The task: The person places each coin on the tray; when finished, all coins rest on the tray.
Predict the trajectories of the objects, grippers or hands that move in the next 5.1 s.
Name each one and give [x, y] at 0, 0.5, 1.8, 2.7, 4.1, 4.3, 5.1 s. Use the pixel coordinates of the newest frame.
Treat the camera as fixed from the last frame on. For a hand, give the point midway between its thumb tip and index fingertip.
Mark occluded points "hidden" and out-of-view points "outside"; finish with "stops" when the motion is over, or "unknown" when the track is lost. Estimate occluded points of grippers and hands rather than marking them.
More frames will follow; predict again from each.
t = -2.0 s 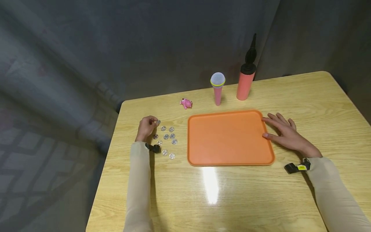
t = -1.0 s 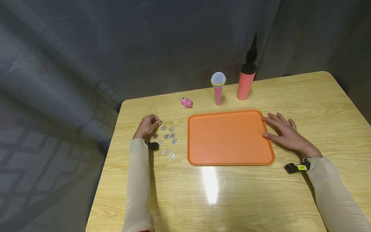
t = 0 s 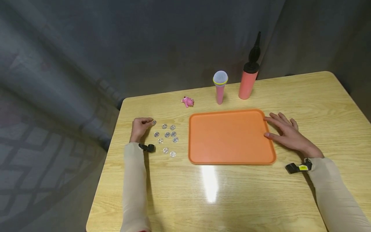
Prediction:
silver coin: [154, 122] [154, 122] [155, 124] [158, 122] [209, 119] [215, 119] [242, 120]
left hand: [154, 120] [155, 121] [153, 123] [156, 121] [209, 116] [216, 116] [244, 118]

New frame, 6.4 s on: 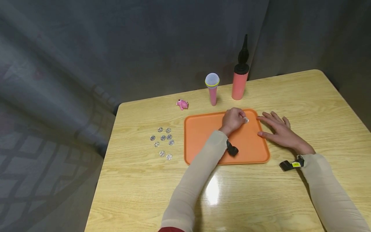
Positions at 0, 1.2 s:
left hand: [251, 119] [240, 115]

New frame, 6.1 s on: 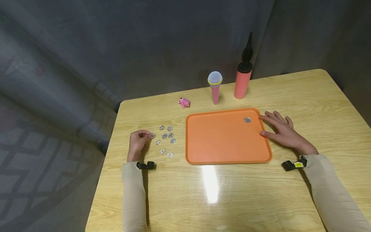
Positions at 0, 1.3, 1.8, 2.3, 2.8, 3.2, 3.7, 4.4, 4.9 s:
silver coin: [152, 136] [176, 123] [193, 120] [205, 118] [220, 118] [226, 119] [234, 120] stops
left hand: [151, 136] [175, 121] [193, 118] [207, 116] [222, 117] [228, 117] [236, 119] [239, 120] [239, 121]

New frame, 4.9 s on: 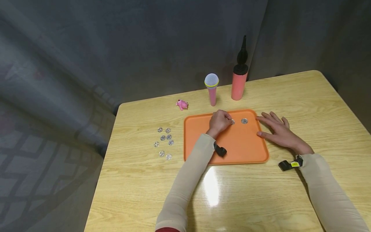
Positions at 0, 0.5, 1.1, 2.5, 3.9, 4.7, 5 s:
left hand: [236, 122] [234, 120] [220, 114] [164, 123] [157, 143] stops

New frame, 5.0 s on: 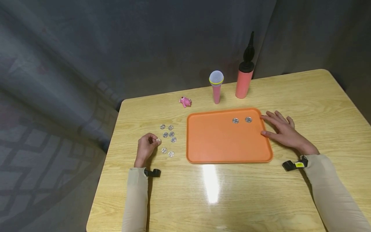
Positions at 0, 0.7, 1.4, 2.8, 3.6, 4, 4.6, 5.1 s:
silver coin: [158, 141] [158, 141] [158, 140] [182, 122] [200, 116] [211, 116] [223, 120] [225, 121]
left hand: [159, 142] [156, 142] [157, 139] [181, 121] [200, 114] [213, 114] [225, 118] [227, 120]

